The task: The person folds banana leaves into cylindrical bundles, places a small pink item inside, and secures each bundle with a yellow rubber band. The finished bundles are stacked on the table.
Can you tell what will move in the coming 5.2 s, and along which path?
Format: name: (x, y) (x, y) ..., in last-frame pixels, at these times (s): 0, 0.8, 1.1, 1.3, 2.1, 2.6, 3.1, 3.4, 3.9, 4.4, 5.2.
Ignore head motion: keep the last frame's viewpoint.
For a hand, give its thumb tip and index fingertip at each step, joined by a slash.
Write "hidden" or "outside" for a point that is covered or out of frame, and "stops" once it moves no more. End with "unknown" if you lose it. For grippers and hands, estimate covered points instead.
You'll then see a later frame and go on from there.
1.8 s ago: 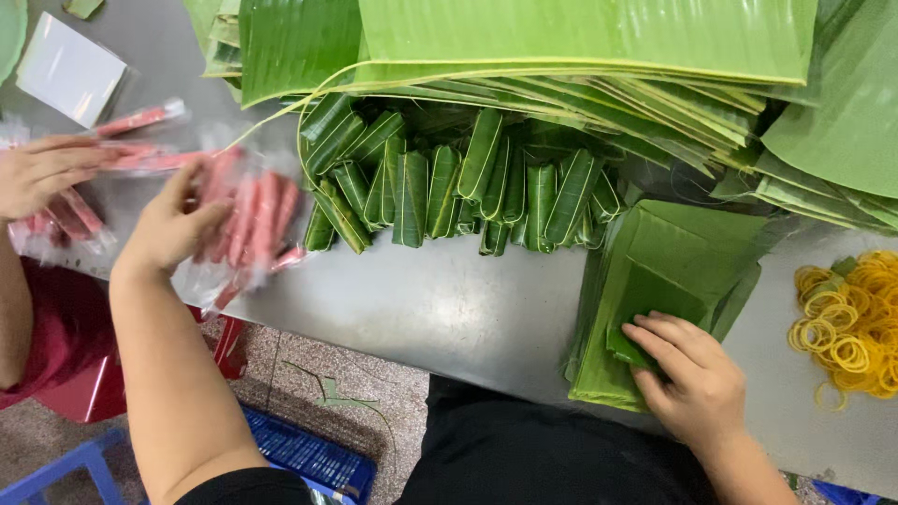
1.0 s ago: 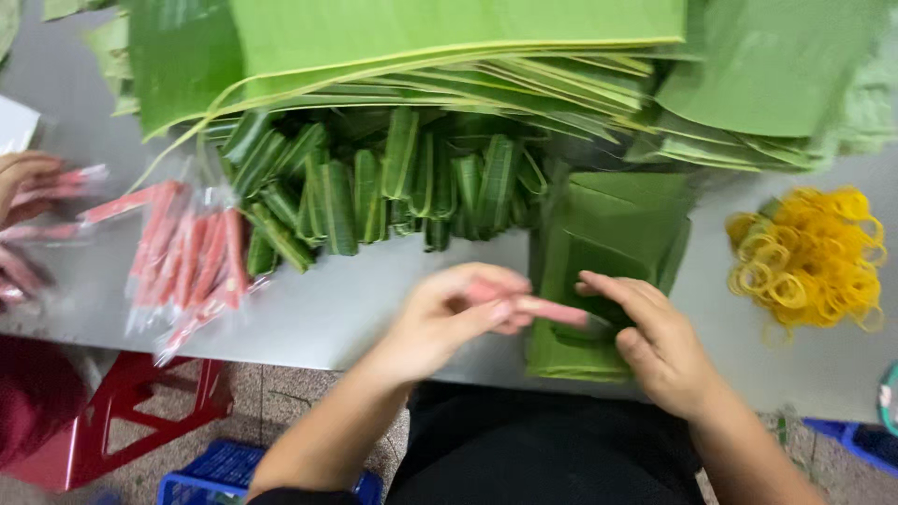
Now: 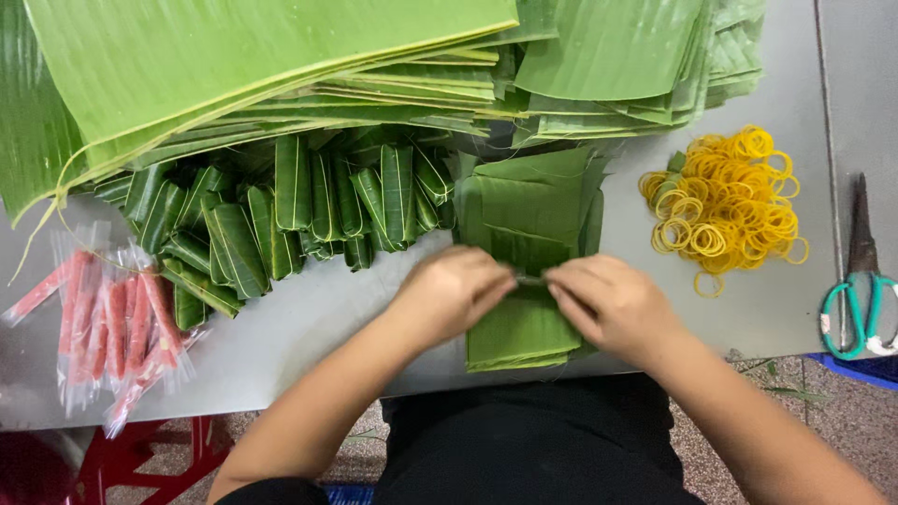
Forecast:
small dark banana leaf piece: (529, 258) (516, 248) (496, 298) (501, 314) hidden hidden hidden hidden hidden hidden hidden
banana leaf wrapper: (529, 217) (530, 278) (513, 251) (516, 259) (512, 268) (510, 269) (517, 253) (513, 244) (517, 230) (546, 308) (560, 318)
left hand: (514, 289)/(515, 265) (510, 348)/(509, 320) (498, 374)/(505, 348) (501, 378)/(507, 359) (493, 353)/(502, 319) (485, 313)/(495, 289) (497, 292)/(503, 268) (476, 283)/(496, 249) (487, 260)/(499, 211) (540, 330)/(544, 289) (552, 371)/(561, 245)
right hand: (550, 295)/(546, 272) (546, 270)/(538, 235) (528, 313)/(521, 284) (534, 345)/(523, 306) (525, 355)/(521, 325) (523, 325)/(521, 295) (531, 305)/(522, 265) (528, 290)/(518, 249) (526, 255)/(526, 212) (572, 296)/(550, 251) (561, 384)/(564, 294)

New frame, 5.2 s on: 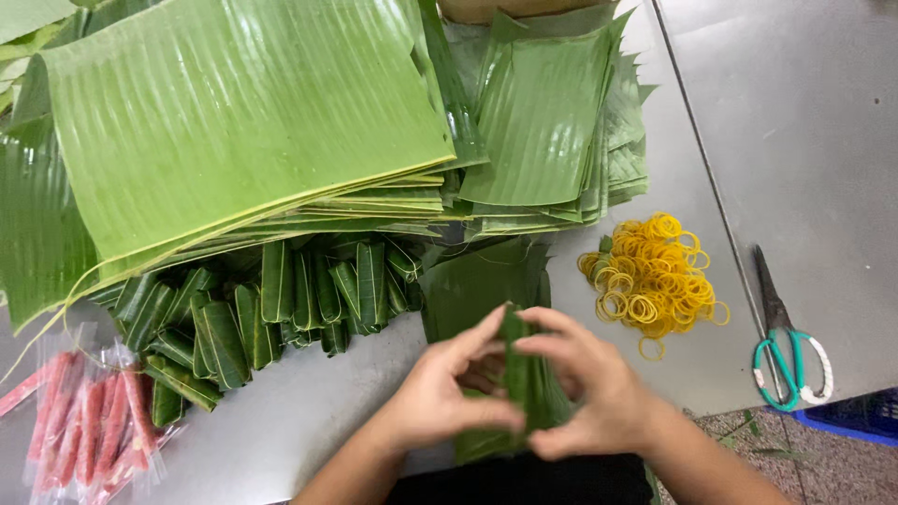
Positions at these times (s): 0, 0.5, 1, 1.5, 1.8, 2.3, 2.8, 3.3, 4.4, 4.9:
banana leaf wrapper: (516, 372) (506, 364) (505, 405) (531, 399) (548, 398) (544, 383) (536, 372) (517, 368) (464, 361) (477, 346)
yellow rubber band: hidden hidden hidden hidden hidden hidden (657, 262) (538, 318) (491, 353) (503, 374)
left hand: (515, 424)/(513, 306) (522, 421)/(500, 319) (478, 396)/(538, 420) (525, 443)/(534, 347) (542, 435)/(549, 347) (552, 435)/(534, 330) (541, 430)/(521, 313) (511, 429)/(517, 304) (501, 379)/(412, 314) (513, 393)/(452, 289)
right hand: (528, 437)/(519, 350) (525, 435)/(507, 361) (511, 415)/(505, 387) (539, 365)/(525, 348) (556, 357)/(540, 350) (595, 284)/(593, 270) (664, 265)/(667, 263) (557, 337)/(556, 326) (590, 344)/(526, 332) (497, 402)/(474, 351)

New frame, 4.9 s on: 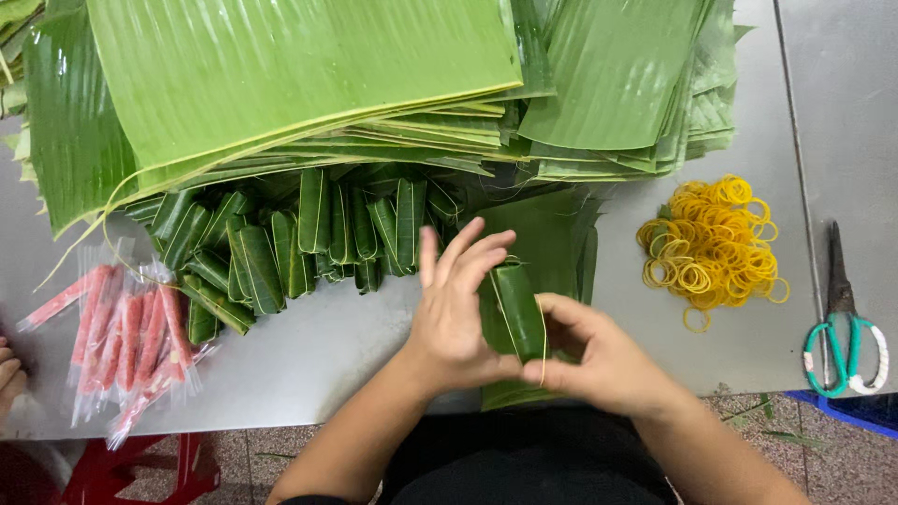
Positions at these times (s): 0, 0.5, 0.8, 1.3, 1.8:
banana leaf wrapper: (518, 313) (484, 382) (382, 253) stops
yellow rubber band: (542, 344) (496, 377) hidden hidden hidden
large banana leaf sheet: (302, 63) (302, 63) (302, 63) (339, 61) (337, 54)
left hand: (549, 365)/(499, 249) (460, 440)/(497, 305) (399, 312)/(367, 220) (164, 117)/(132, 75) (185, 85)/(151, 30)
right hand: (532, 372)/(510, 316) (531, 318)/(515, 333) (468, 242)/(456, 222) (406, 267)/(399, 258) (379, 264)/(367, 265)

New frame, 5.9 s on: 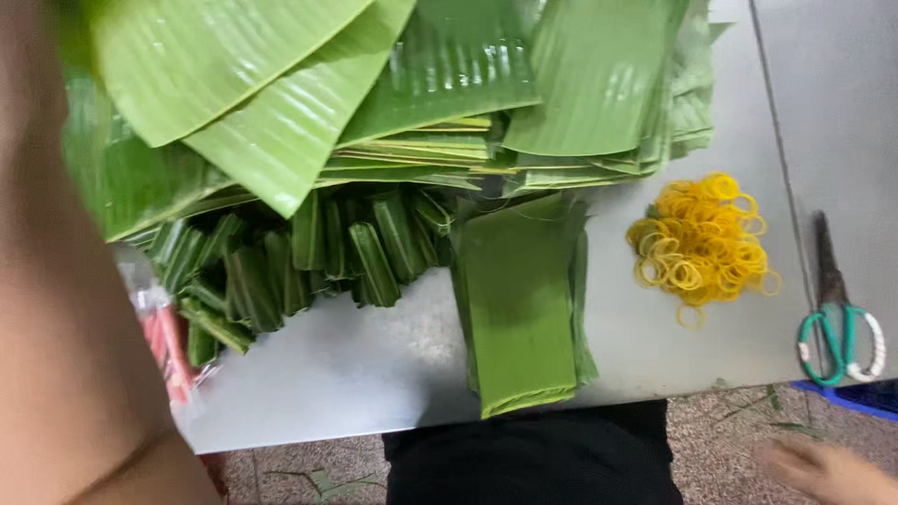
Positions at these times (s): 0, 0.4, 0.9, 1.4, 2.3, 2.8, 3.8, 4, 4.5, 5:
large banana leaf sheet: (210, 49) (146, 92) stops
large banana leaf sheet: (295, 119) (255, 130) stops
small dark banana leaf piece: hidden (584, 276) (512, 343) (474, 380) (494, 315) (492, 309) (502, 305) (504, 305) (503, 291) (481, 282)
pink stick in clear wrapper: hidden hidden hidden hidden (137, 407) (332, 361) (501, 317) (501, 318) hidden hidden
banana leaf wrapper: (522, 302) (522, 302) (522, 302) (522, 302) (522, 302) (522, 302) (522, 302) (522, 302) (522, 302) (493, 308)
left hand: (230, 82)/(265, 60) (510, 332)/(532, 310) (516, 356)/(533, 332) (440, 397)/(433, 348) (159, 414)/(132, 424) (337, 382)/(336, 348) (483, 330)/(468, 322) (485, 361)/(481, 327) (488, 327)/(488, 299) (480, 365)/(486, 343)

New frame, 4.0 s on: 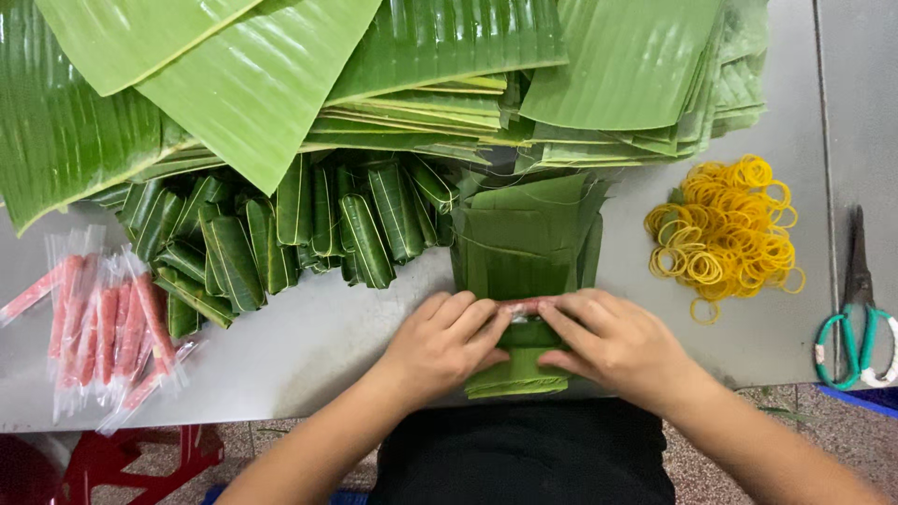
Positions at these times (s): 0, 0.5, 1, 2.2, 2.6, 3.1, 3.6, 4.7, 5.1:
small dark banana leaf piece: (528, 292) (526, 277) (503, 266) hidden hidden hidden hidden hidden hidden
banana leaf wrapper: (523, 231) (523, 231) (520, 297) (521, 280) (521, 272) (515, 232) (519, 239) (562, 337) (549, 319)
left hand: (503, 350)/(501, 314) (508, 314)/(510, 284) (498, 354)/(505, 331) (504, 317)/(503, 296) (502, 298)/(497, 283) (491, 262)/(498, 221) (513, 263)/(510, 211) (531, 395)/(537, 260) (540, 363)/(542, 266)
right hand: (545, 347)/(546, 308) (542, 311)/(542, 279) (539, 289)/(525, 252) (532, 322)/(533, 296) (534, 302)/(531, 270) (543, 270)/(525, 235) (543, 258)/(543, 207) (557, 390)/(554, 301) (551, 382)/(551, 302)

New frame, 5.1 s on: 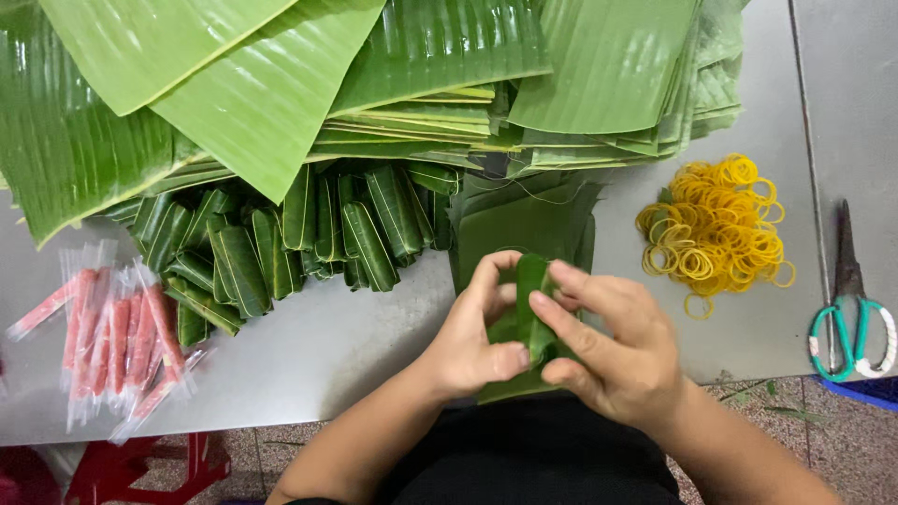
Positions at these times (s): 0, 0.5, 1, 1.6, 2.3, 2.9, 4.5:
banana leaf wrapper: (535, 316) (541, 359) (546, 333) (570, 365) (554, 343) (542, 363) (496, 367)
yellow rubber band: hidden hidden hidden hidden (601, 294) (568, 289) (524, 361)
left hand: (528, 359)/(532, 265) (521, 347)/(560, 321) (544, 403)/(536, 279) (560, 401)/(571, 304) (548, 409)/(544, 278) (524, 415)/(519, 283) (490, 435)/(498, 300)
right hand: (541, 378)/(538, 299) (551, 360)/(540, 341) (576, 331)/(567, 270) (582, 321)/(567, 309) (630, 297)/(635, 284) (603, 289)/(587, 303) (533, 306)/(504, 308)

